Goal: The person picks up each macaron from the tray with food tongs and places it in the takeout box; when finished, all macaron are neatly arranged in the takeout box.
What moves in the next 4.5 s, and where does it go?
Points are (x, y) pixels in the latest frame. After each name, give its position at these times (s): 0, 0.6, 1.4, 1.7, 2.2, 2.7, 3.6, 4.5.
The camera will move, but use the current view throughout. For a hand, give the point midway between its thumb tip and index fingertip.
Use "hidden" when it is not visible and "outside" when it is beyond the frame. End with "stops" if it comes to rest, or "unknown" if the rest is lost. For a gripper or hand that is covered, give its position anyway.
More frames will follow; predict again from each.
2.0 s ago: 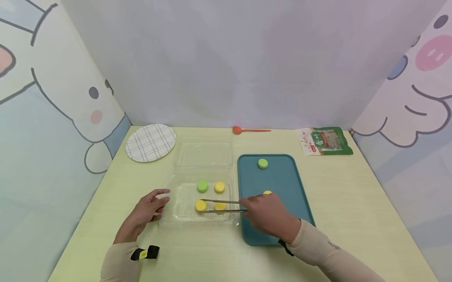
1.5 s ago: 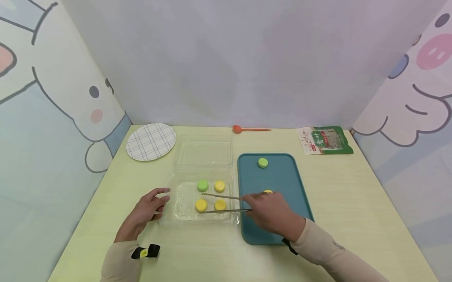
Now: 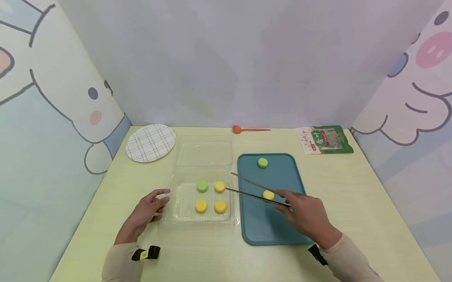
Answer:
metal food tongs: (260, 193) (276, 197) (292, 208) (294, 211) (295, 211) (291, 208) (282, 198) (265, 191)
yellow macaron: (268, 195) (268, 195) (268, 195) (268, 195) (268, 195) (264, 193) (253, 182) (235, 178)
right hand: (277, 203) (290, 209) (310, 224) (314, 229) (315, 230) (311, 225) (298, 211) (282, 205)

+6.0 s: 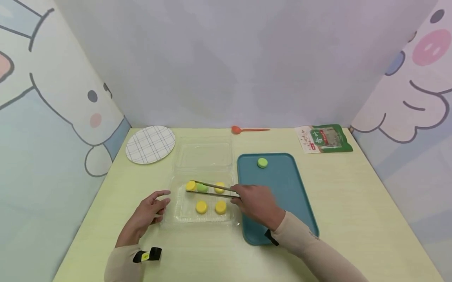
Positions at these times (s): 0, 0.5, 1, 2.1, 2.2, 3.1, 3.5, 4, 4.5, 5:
metal food tongs: (220, 191) (214, 190) (214, 189) (234, 186) (237, 185) (266, 180) (278, 178) (284, 177) stops
right hand: (231, 200) (224, 198) (224, 197) (252, 196) (257, 195) (284, 192) (294, 191) (302, 190) stops

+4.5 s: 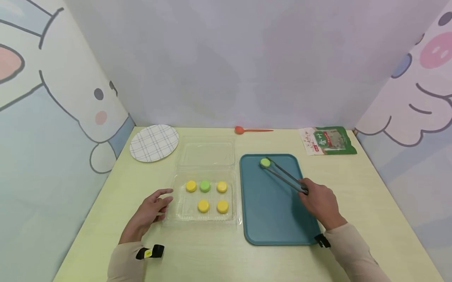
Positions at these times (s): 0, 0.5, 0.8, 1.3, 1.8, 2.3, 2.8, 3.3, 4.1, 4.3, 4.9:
metal food tongs: (285, 177) (285, 176) (284, 177) (280, 177) (271, 175) (257, 180) (243, 187) (232, 195) (215, 204) stops
green macaron: (265, 163) (264, 162) (263, 163) (258, 162) (247, 160) (232, 167) (216, 178) (204, 189) (188, 202) stops
right hand: (303, 190) (302, 190) (301, 189) (297, 189) (288, 188) (275, 192) (261, 198) (247, 202) (230, 208) stops

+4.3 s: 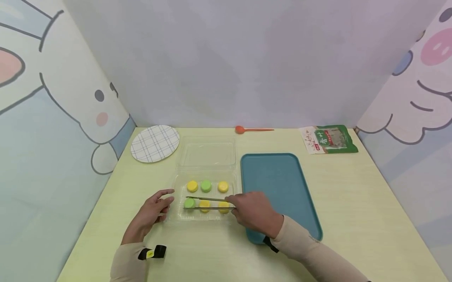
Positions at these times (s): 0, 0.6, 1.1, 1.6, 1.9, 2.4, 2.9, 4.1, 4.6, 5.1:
metal food tongs: (215, 204) (215, 205) (215, 202) (224, 197) (236, 193) (252, 189) (278, 186) (324, 186) (326, 187) (324, 191)
right hand: (229, 207) (228, 209) (228, 208) (239, 204) (250, 202) (268, 201) (293, 200) (341, 202) (338, 201) (330, 209)

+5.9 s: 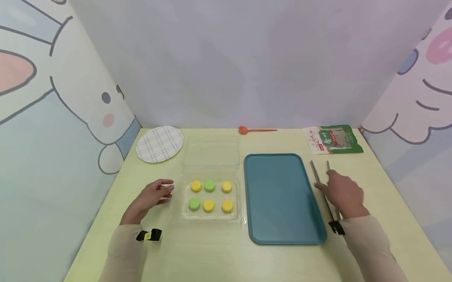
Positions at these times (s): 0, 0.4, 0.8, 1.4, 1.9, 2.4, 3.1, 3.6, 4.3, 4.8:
clear plastic takeout box: (210, 186) (210, 186) (210, 186) (211, 187) (210, 184) (209, 184) (208, 192) (209, 197) (209, 194) (208, 193)
left hand: (171, 186) (171, 174) (175, 166) (181, 163) (179, 161) (178, 163) (172, 166) (172, 185) (172, 183) (171, 213)
right hand: (317, 180) (259, 163) (242, 156) (239, 157) (239, 155) (240, 162) (243, 174) (242, 179) (243, 193) (242, 193)

